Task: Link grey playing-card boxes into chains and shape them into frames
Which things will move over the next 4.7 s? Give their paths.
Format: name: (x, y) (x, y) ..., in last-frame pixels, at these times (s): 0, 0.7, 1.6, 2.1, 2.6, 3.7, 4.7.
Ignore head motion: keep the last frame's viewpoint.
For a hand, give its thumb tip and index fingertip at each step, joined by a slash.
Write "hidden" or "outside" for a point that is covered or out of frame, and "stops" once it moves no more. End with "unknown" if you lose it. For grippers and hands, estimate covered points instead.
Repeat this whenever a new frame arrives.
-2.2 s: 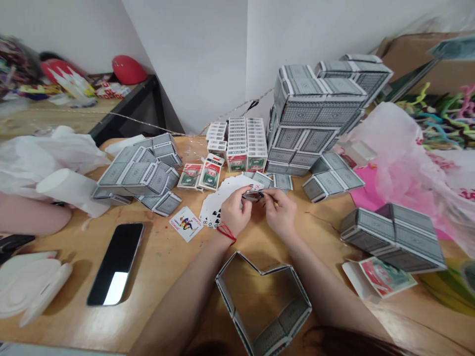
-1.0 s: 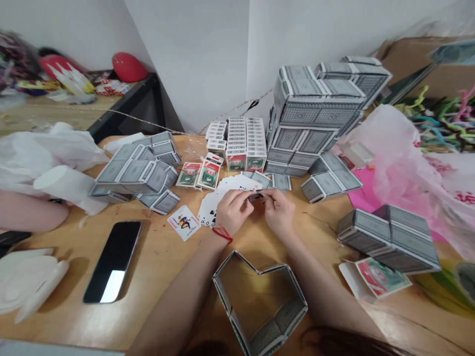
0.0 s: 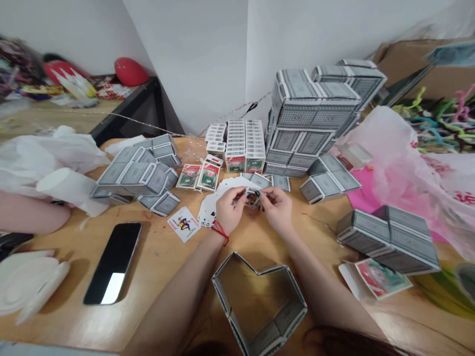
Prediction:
left hand: (246, 197)/(247, 190) (247, 196)/(248, 190) (241, 196)/(245, 186) (258, 207)/(252, 184) (251, 201)/(244, 188) (247, 197)/(239, 185) (241, 192)/(239, 191)

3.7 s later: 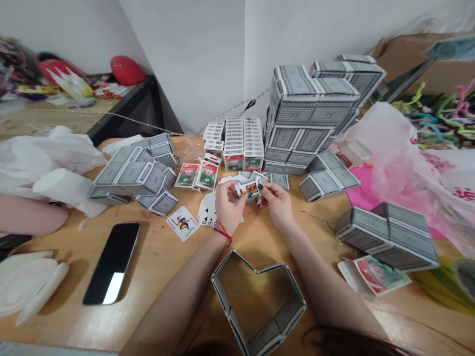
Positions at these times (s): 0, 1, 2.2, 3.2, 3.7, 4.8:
left hand: (246, 195)/(237, 184) (239, 191)/(238, 190) (242, 191)/(240, 193) (245, 195)/(242, 196) (237, 187)/(237, 186) (236, 190)/(241, 185)
right hand: (261, 187)/(260, 187) (260, 190)/(259, 191) (262, 188)/(259, 190) (263, 188)/(260, 180) (258, 192)/(254, 186) (250, 195)/(254, 192)

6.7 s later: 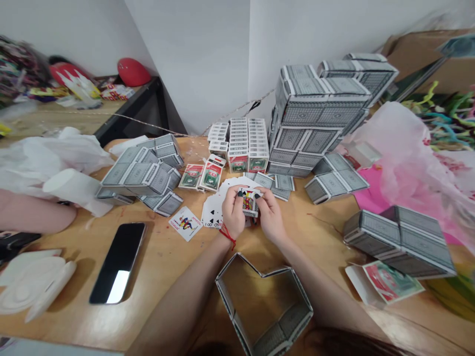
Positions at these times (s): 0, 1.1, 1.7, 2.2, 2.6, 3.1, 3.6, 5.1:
left hand: (240, 197)/(246, 191) (239, 198)/(246, 198) (239, 195)/(245, 201) (245, 195)/(242, 189) (244, 199)/(246, 196) (245, 199)/(248, 198) (249, 196)/(250, 198) (245, 194)/(246, 199)
right hand: (258, 199)/(254, 194) (259, 202)/(253, 199) (258, 206)/(252, 206) (257, 195)/(258, 204) (255, 206)/(252, 207) (252, 207)/(252, 208) (254, 202)/(255, 206) (255, 199)/(253, 203)

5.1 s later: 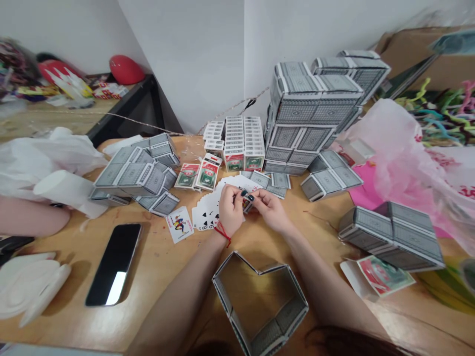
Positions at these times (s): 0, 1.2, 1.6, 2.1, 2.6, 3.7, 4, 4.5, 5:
left hand: (241, 192)/(242, 198) (237, 188)/(236, 196) (248, 195)/(251, 193) (247, 197)/(251, 194) (243, 198)/(250, 193) (246, 196)/(250, 195) (247, 195)/(249, 195) (251, 194)/(249, 197) (254, 197)/(252, 197)
right hand: (251, 197)/(249, 201) (250, 198)/(248, 201) (260, 195)/(256, 195) (256, 197)/(254, 197) (260, 196)/(256, 195) (258, 196)/(254, 197) (258, 197)/(253, 196) (262, 200)/(253, 194) (261, 202)/(255, 194)

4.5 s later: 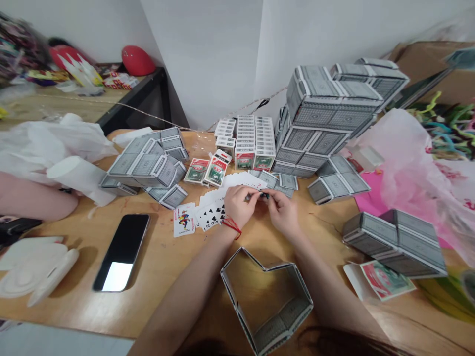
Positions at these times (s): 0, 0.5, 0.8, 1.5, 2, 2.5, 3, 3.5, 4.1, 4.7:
left hand: (260, 193)/(258, 196) (263, 195)/(261, 195) (260, 194)/(263, 193) (252, 199)/(264, 192) (259, 196)/(262, 194) (251, 198)/(262, 192) (247, 200)/(260, 190) (258, 193)/(257, 193) (246, 197)/(258, 189) (257, 194)/(257, 194)

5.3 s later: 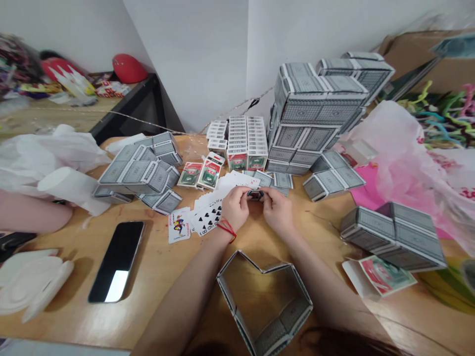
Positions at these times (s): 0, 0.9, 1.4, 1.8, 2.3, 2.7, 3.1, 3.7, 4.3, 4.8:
left hand: (245, 195)/(251, 193) (251, 193)/(248, 195) (243, 194)/(252, 191) (241, 195)/(253, 190) (243, 190)/(248, 185) (246, 192)/(250, 185) (240, 191)/(248, 182) (240, 196)/(251, 185) (243, 193)/(250, 185) (238, 189)/(242, 183)
right hand: (265, 195)/(257, 191) (261, 200)/(251, 192) (264, 196)/(257, 191) (269, 199)/(259, 190) (260, 197)/(258, 192) (261, 197)/(257, 195) (259, 194)/(256, 194) (249, 202)/(251, 203) (255, 193)/(250, 197) (259, 188)/(251, 196)

